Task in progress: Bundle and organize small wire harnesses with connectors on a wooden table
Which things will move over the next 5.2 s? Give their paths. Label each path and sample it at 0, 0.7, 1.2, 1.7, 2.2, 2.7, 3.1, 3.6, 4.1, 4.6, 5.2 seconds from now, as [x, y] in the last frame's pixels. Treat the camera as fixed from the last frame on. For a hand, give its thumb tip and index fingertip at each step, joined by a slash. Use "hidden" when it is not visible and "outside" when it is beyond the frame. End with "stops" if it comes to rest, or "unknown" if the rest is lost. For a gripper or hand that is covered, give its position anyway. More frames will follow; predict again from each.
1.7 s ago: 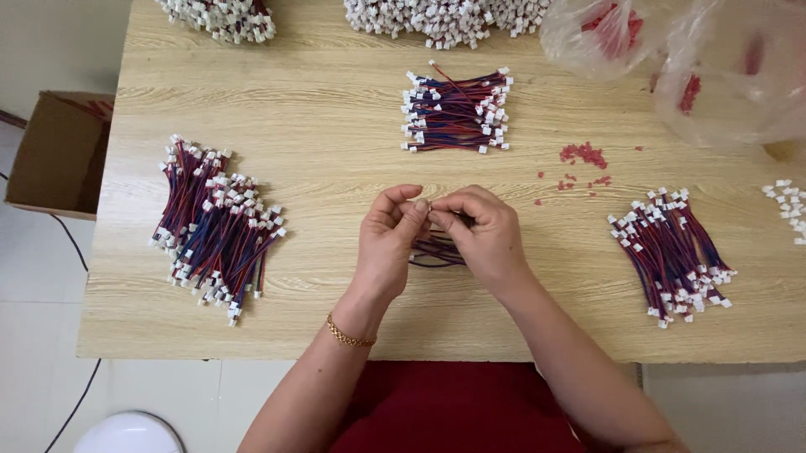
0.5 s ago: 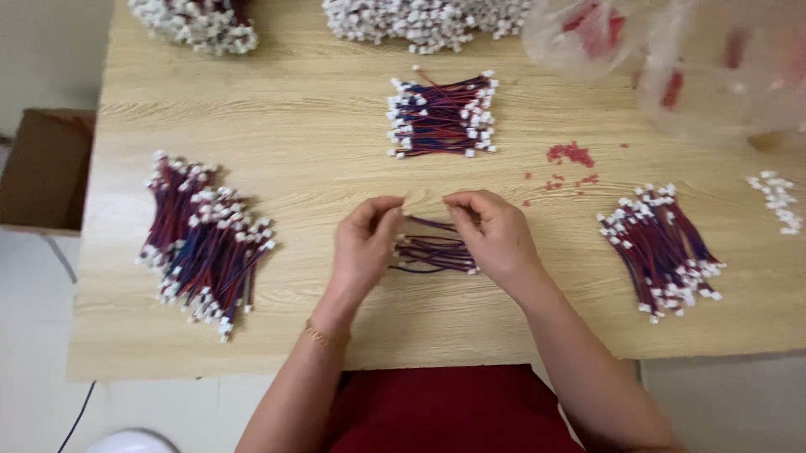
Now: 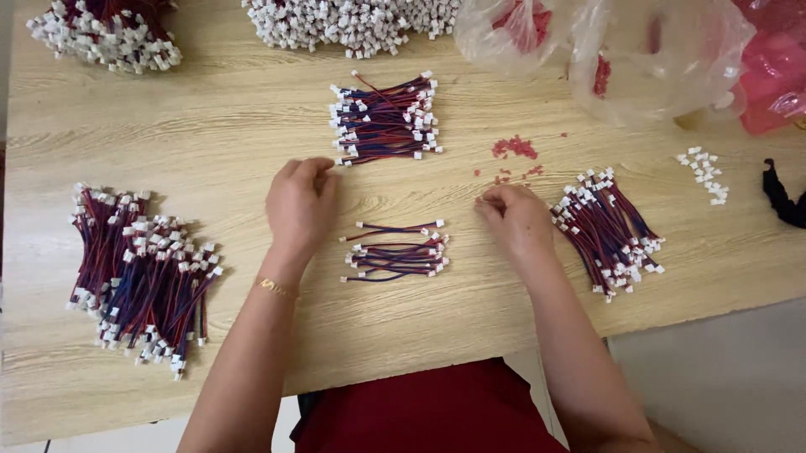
red and blue wire harness: [380, 157] [381, 157] [380, 160] [377, 160] [374, 162] [372, 168] [371, 180] [374, 197] stops
left hand: [335, 180]/[328, 167] [350, 169]/[346, 161] [344, 171]/[338, 160] [337, 174]/[335, 171] [342, 175]/[336, 170] [344, 181]/[342, 176] [336, 181]/[335, 176] [323, 178]/[322, 168] [338, 163]/[332, 155] [343, 166]/[343, 153] [346, 167]/[347, 161]
right hand: [482, 207]/[484, 198] [474, 203]/[480, 198] [493, 193]/[493, 187] [475, 207]/[475, 198] [446, 227]/[446, 221] [460, 224]/[465, 217] [478, 221]/[477, 209] [458, 229]/[458, 214] [461, 238]/[462, 224] [436, 247]/[436, 233] [434, 252]/[433, 238]

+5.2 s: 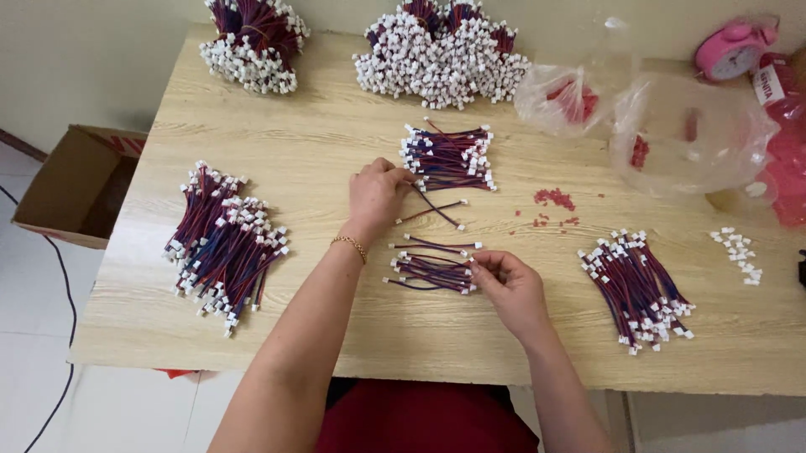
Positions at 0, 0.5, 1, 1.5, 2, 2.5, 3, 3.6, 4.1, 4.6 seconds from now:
red and blue wire harness: [432, 210] [432, 210] [432, 210] [432, 210] [432, 210] [432, 210] [432, 205] [436, 221] [436, 233] [431, 234]
red and blue wire harness: [436, 208] [429, 195] [441, 244] [442, 250] [444, 257] [447, 253] hidden hidden hidden hidden
left hand: [408, 188]/[410, 183] [401, 203]/[400, 195] [415, 241]/[411, 226] [424, 249]/[419, 231] [423, 259]/[419, 236] [418, 254]/[421, 243] [406, 223]/[402, 214] [400, 224]/[397, 215] [411, 232]/[412, 225] [412, 233]/[416, 226]
right hand: [473, 269]/[474, 257] [473, 251]/[479, 239] [435, 244]/[430, 239] [433, 256]/[431, 244] [435, 267]/[430, 258] [472, 246]/[468, 234] [512, 232]/[515, 231] [537, 232]/[536, 225] [467, 229]/[459, 227] [438, 240]/[438, 229]

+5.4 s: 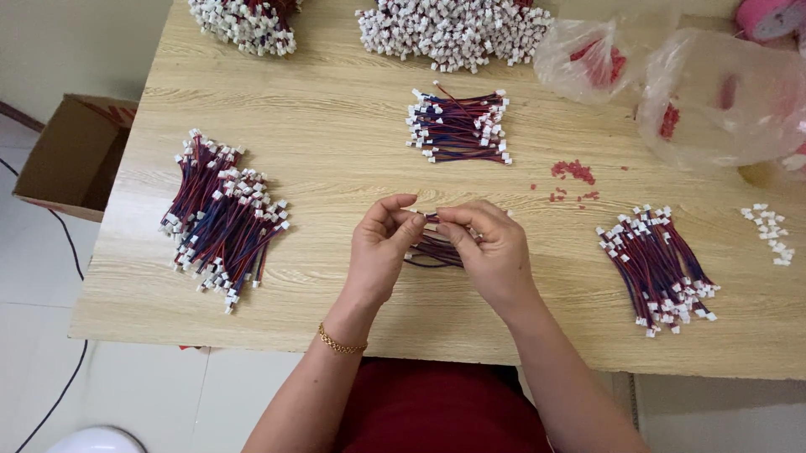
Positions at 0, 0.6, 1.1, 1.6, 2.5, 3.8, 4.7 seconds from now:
red and blue wire harness: hidden hidden hidden hidden [474, 156] [472, 154] [437, 181]
left hand: [421, 217]/[413, 199] [426, 226]/[421, 203] [419, 225]/[413, 201] [423, 234]/[422, 209] [414, 200]/[414, 189] [438, 160]/[432, 150] [406, 181]/[403, 173]
right hand: [439, 223]/[438, 212] [433, 231]/[435, 223] [428, 232]/[429, 224] [431, 242]/[431, 231] [547, 206]/[555, 203] [505, 227]/[507, 216] [475, 218]/[474, 206]

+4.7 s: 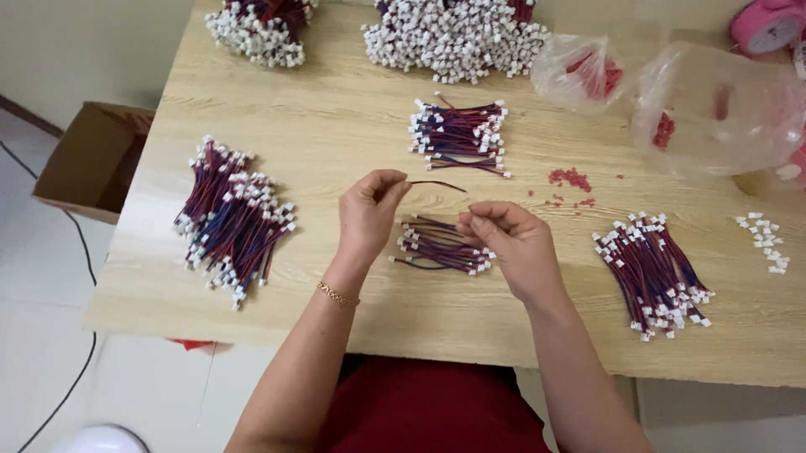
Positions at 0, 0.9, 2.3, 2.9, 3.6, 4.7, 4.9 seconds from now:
red and blue wire harness: [436, 184] [456, 248] [446, 261] [451, 231] hidden hidden hidden
red and blue wire harness: hidden hidden hidden [473, 163] [474, 159] [468, 172] [457, 172]
left hand: [407, 184]/[404, 176] [435, 250]/[434, 226] [425, 272]/[427, 239] [414, 224]/[414, 218] [436, 167]/[439, 156] [441, 166]/[439, 159] [420, 173]/[421, 169]
right hand: [472, 219]/[471, 208] [439, 255]/[439, 246] [432, 277]/[430, 268] [546, 216]/[550, 204] [559, 205]/[561, 199] [537, 231]/[541, 226] [529, 232]/[539, 221]

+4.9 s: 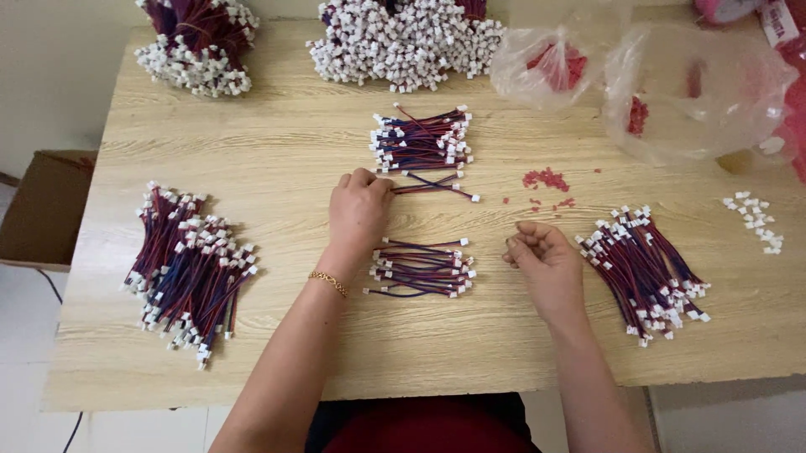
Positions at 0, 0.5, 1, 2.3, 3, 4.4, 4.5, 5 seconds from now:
red and blue wire harness: [426, 187] [413, 195] [414, 260] [410, 273] [422, 258] hidden hidden hidden
red and blue wire harness: [426, 184] [426, 184] [426, 184] [426, 184] [426, 184] [390, 221] [395, 230] [423, 249]
left hand: [389, 190]/[389, 186] [383, 205]/[379, 194] [397, 249]/[397, 238] [391, 267]/[386, 245] [376, 257]/[378, 249] [357, 237]/[348, 224] [358, 242]/[352, 230] [383, 256]/[381, 243]
right hand: [510, 241]/[519, 228] [482, 247]/[484, 238] [401, 264]/[399, 257] [408, 277]/[399, 266] [506, 227]/[504, 215] [520, 230]/[523, 221] [518, 229]/[521, 226] [495, 227]/[498, 229]

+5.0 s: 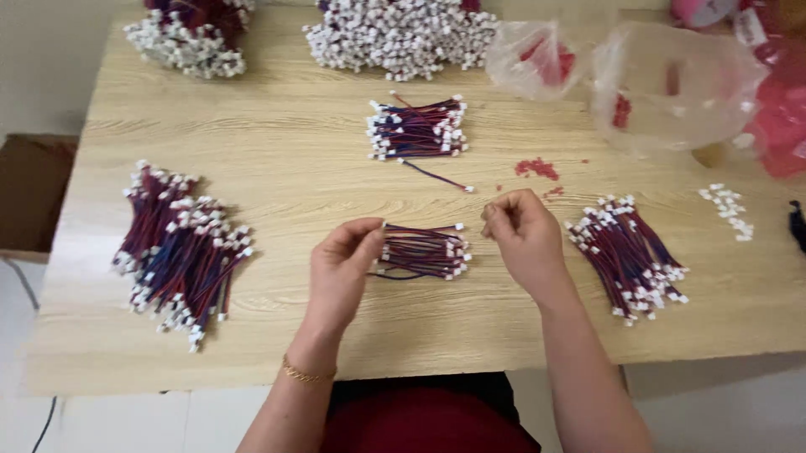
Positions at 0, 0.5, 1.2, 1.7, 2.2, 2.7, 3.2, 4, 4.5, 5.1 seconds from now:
red and blue wire harness: [419, 230] [417, 231] [413, 237] [412, 236] [412, 235] [408, 248] hidden hidden hidden hidden
red and blue wire harness: [435, 175] [435, 175] [435, 175] [435, 175] [435, 175] [435, 175] [434, 176] [417, 180] [401, 210] [419, 230]
small bunch of wire harnesses: [422, 253] [422, 253] [422, 253] [422, 253] [422, 253] [397, 270] [405, 271] stops
left hand: [381, 235]/[379, 223] [382, 234]/[386, 221] [389, 245]/[382, 224] [390, 241]/[383, 222] [394, 246]/[390, 227] [389, 188]/[392, 171] [399, 170]/[402, 160] [380, 183]/[381, 177] [362, 226]/[364, 217] [375, 238]/[368, 222]
right hand: [490, 209]/[493, 210] [396, 252]/[394, 237] [397, 248]/[397, 239] [400, 247]/[399, 239] [401, 247]/[393, 237] [402, 246]/[397, 238] [539, 211]/[534, 194] [501, 208]/[507, 202] [476, 215]/[483, 206] [385, 242]/[382, 241]

